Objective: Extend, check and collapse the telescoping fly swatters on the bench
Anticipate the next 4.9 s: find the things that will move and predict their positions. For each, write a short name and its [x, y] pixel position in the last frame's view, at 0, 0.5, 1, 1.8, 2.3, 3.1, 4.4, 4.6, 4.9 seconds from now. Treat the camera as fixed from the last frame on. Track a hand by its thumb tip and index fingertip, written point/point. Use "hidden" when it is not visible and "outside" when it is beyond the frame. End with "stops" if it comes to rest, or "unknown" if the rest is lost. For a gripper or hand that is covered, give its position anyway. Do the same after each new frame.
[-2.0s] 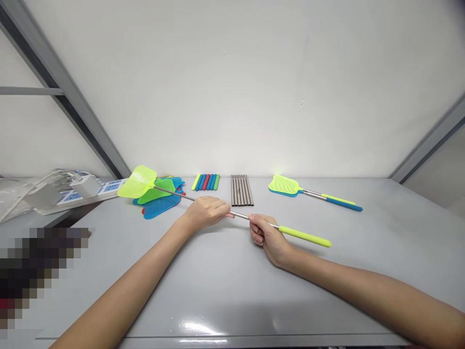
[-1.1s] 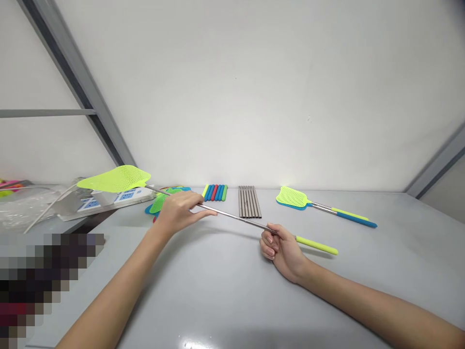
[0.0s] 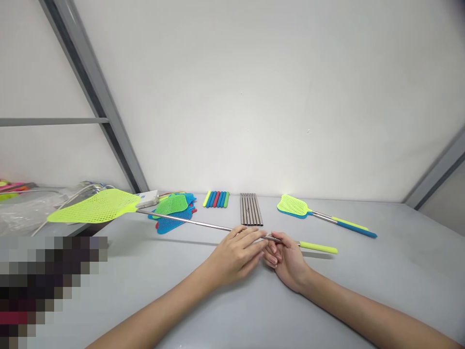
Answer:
lime green telescoping fly swatter: [211, 226] [214, 225] [200, 257] [200, 246] [204, 245] [206, 238] [207, 225] stops
left hand: [259, 255]/[270, 247] [270, 255]/[271, 272] [259, 241]/[266, 270] [258, 241]/[263, 269] [247, 246]/[231, 257] [242, 235]/[224, 250] [225, 219]/[207, 231] stops
right hand: [273, 232]/[279, 252] [274, 232]/[279, 253] [266, 241]/[273, 266] [263, 243]/[273, 265] [261, 245]/[275, 265] [267, 238]/[282, 256] [274, 227]/[289, 241] [275, 227]/[291, 239] [277, 227]/[292, 238]

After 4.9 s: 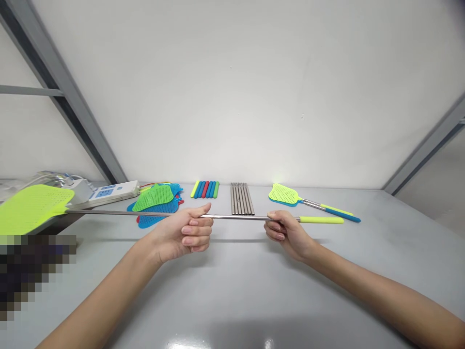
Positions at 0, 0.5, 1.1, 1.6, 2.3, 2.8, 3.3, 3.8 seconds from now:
lime green telescoping fly swatter: [193, 215] [195, 231] [198, 240] [202, 244] [198, 243] [194, 242] [184, 241] [183, 242]
left hand: [212, 208]/[192, 223] [236, 221]/[219, 243] [246, 235]/[231, 263] [255, 239]/[241, 270] [253, 238]/[244, 269] [253, 236]/[245, 266] [250, 235]/[249, 241] [249, 248]/[244, 223]
right hand: [269, 215]/[284, 226] [271, 223]/[281, 242] [259, 241]/[261, 270] [256, 246]/[257, 279] [256, 239]/[256, 272] [257, 237]/[256, 271] [255, 238]/[258, 271] [256, 237]/[259, 267]

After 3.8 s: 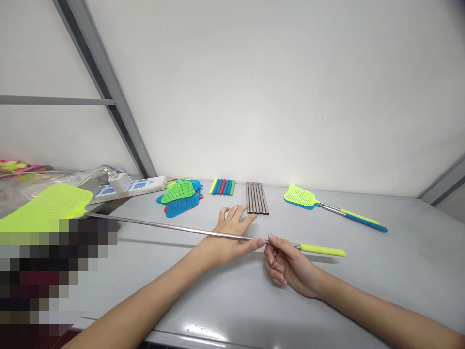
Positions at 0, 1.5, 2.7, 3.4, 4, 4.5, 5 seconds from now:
lime green telescoping fly swatter: [203, 232] [198, 225] [216, 220] [225, 209] [225, 206] [215, 207] [220, 209]
left hand: [263, 244]/[259, 220] [273, 269]/[296, 258] [250, 238]/[266, 238] [255, 222]/[258, 228] [251, 214]/[252, 221] [245, 212]/[247, 220] [248, 215]/[252, 221]
right hand: [270, 234]/[272, 262] [279, 228]/[282, 245] [276, 229]/[277, 249] [276, 221]/[283, 240] [278, 217]/[287, 234] [277, 215]/[289, 232] [279, 215]/[292, 233]

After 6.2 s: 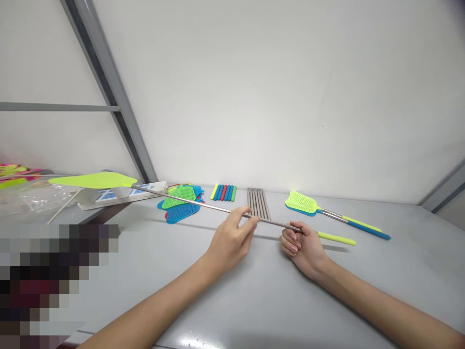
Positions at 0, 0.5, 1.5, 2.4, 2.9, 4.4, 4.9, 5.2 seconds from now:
lime green telescoping fly swatter: [222, 209] [204, 225] [205, 218] [211, 208] [211, 208] [203, 209] [202, 227] [217, 236]
left hand: [250, 228]/[260, 221] [260, 240]/[275, 238] [269, 238]/[252, 239] [260, 231]/[242, 228] [256, 230]/[238, 227] [251, 226]/[234, 226] [266, 238]/[257, 236] [266, 239]/[261, 238]
right hand: [291, 222]/[300, 239] [276, 232]/[280, 253] [273, 232]/[282, 256] [272, 229]/[279, 250] [271, 228]/[278, 249] [276, 229]/[286, 249] [289, 231]/[298, 249] [297, 229]/[304, 244]

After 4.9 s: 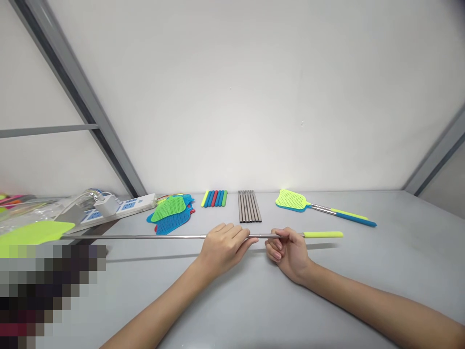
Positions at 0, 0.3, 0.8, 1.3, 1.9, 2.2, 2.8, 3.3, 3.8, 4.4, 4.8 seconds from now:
lime green telescoping fly swatter: [189, 237] [206, 243] [212, 231] [211, 231] [196, 237] [193, 242] [188, 244] [191, 244] [201, 239] [207, 235] [207, 234]
left hand: [254, 240]/[246, 239] [255, 241]/[251, 240] [246, 235]/[245, 238] [247, 236]/[242, 237] [250, 241]/[247, 242] [254, 243]/[248, 248] [256, 242]/[246, 249] [255, 240]/[245, 251] [255, 241]/[244, 251] [255, 242]/[240, 251] [252, 239]/[238, 249]
right hand: [277, 230]/[286, 247] [285, 227]/[292, 241] [278, 227]/[286, 242] [273, 225]/[276, 244] [266, 232]/[268, 251] [265, 235]/[267, 254] [264, 235]/[270, 253] [262, 237]/[269, 255] [264, 239]/[270, 259] [269, 240]/[282, 256] [270, 239]/[286, 252]

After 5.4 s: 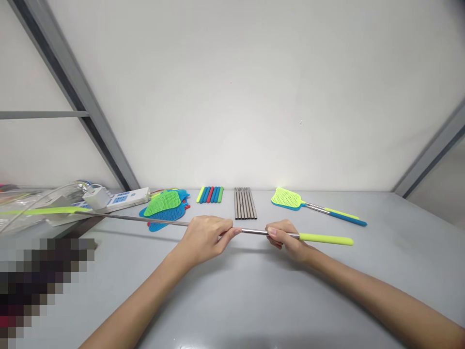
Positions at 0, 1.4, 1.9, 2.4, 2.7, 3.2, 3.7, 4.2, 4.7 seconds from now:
lime green telescoping fly swatter: [193, 225] [186, 238] [188, 240] [195, 236] [194, 235] [198, 228] [194, 228] [189, 229] [186, 231]
left hand: [237, 229]/[224, 240] [243, 234]/[229, 244] [244, 238]/[236, 243] [244, 237]/[234, 245] [244, 234]/[233, 242] [243, 229]/[233, 237] [237, 230]/[224, 239] [230, 229]/[218, 239] [234, 232]/[221, 240]
right hand: [269, 229]/[283, 245] [266, 230]/[276, 244] [264, 233]/[268, 248] [264, 227]/[270, 249] [263, 222]/[267, 246] [264, 223]/[276, 237] [263, 224]/[278, 235] [265, 223]/[280, 235] [267, 223]/[281, 238]

